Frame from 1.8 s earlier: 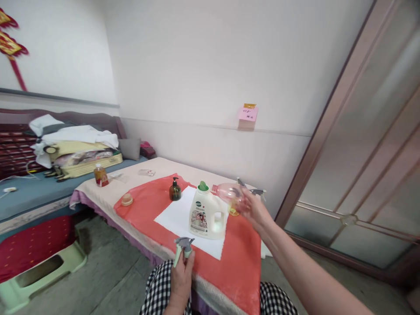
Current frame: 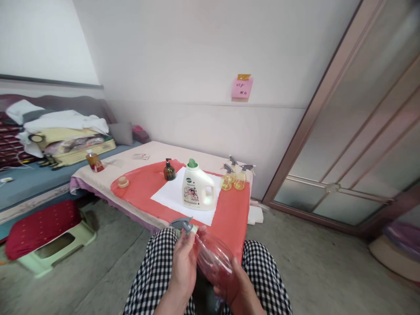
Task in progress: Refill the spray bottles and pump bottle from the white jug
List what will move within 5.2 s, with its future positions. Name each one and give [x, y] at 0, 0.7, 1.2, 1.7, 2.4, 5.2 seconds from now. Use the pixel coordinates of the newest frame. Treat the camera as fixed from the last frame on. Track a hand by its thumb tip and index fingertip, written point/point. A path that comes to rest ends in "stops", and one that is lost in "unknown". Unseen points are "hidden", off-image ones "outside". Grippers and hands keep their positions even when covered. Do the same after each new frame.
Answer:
clear pink spray bottle: [214, 259] [211, 265] [210, 264] [211, 264] [209, 269] hidden
right hand: [230, 255]/[217, 252] [228, 255]/[211, 264] [207, 290]/[224, 254] [231, 256]/[205, 276] [228, 260]/[199, 286] [211, 211]/[206, 211]

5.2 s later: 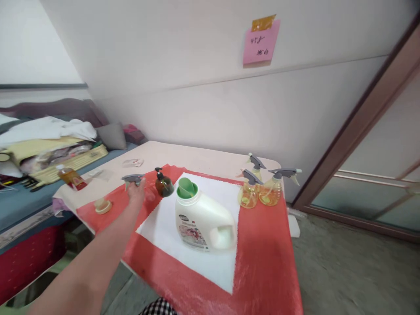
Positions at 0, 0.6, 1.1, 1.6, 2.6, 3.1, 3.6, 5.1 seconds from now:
smooth yellow spray bottle: [247, 196] [247, 196] [245, 196] outside hidden hidden hidden [211, 182]
grey spray head with peach trigger: [250, 177] [250, 177] [247, 178] outside hidden hidden hidden hidden
right hand: [230, 278]/[219, 265] [263, 221]/[265, 215] [244, 186]/[248, 184] outside unknown

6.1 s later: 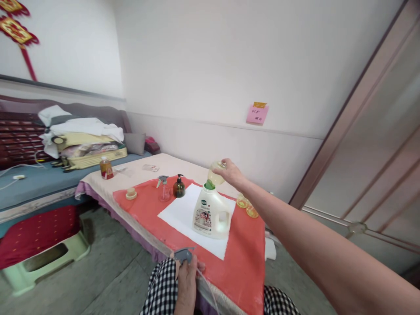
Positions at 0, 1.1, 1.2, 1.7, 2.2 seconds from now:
smooth yellow spray bottle: [217, 173] [251, 277] [257, 310] outside outside
grey spray head with peach trigger: [182, 255] [183, 256] [182, 255] [183, 260] [201, 276]
left hand: [196, 255]/[202, 267] [197, 255]/[199, 262] [196, 253]/[196, 258] [197, 256]/[199, 263] [216, 279]/[223, 282]
right hand: [214, 169]/[221, 162] [269, 275]/[254, 268] [278, 308]/[262, 295] outside outside

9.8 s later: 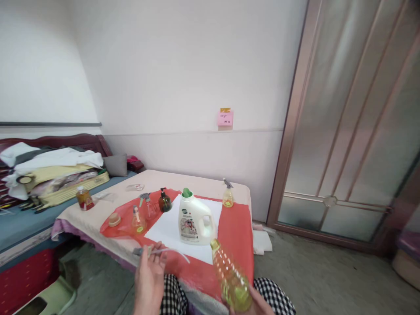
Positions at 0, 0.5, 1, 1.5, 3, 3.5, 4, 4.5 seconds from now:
ribbed yellow spray bottle: [232, 280] [207, 196] [197, 185] [191, 178] [234, 288] [227, 289] [228, 291] [229, 304]
grey spray head with cream trigger: [144, 252] [166, 254] [165, 254] [165, 253] [163, 256] [166, 248] [196, 267] [198, 270]
left hand: [149, 245]/[153, 245] [176, 254]/[175, 251] [175, 254]/[176, 252] [174, 253]/[176, 252] [175, 251]/[172, 252] [176, 244]/[175, 243] [212, 269]/[211, 264] [211, 276]/[211, 274]
right hand: [233, 285]/[221, 277] [210, 195]/[214, 187] [196, 183]/[204, 171] [186, 176]/[194, 164] [249, 289]/[237, 281] [247, 297]/[234, 281] [246, 300]/[234, 283] [246, 290]/[230, 294]

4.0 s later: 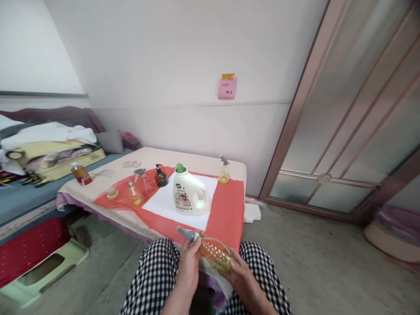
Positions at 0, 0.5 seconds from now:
ribbed yellow spray bottle: [216, 254] [216, 263]
right hand: [232, 260]/[223, 247] [233, 252]/[218, 255]

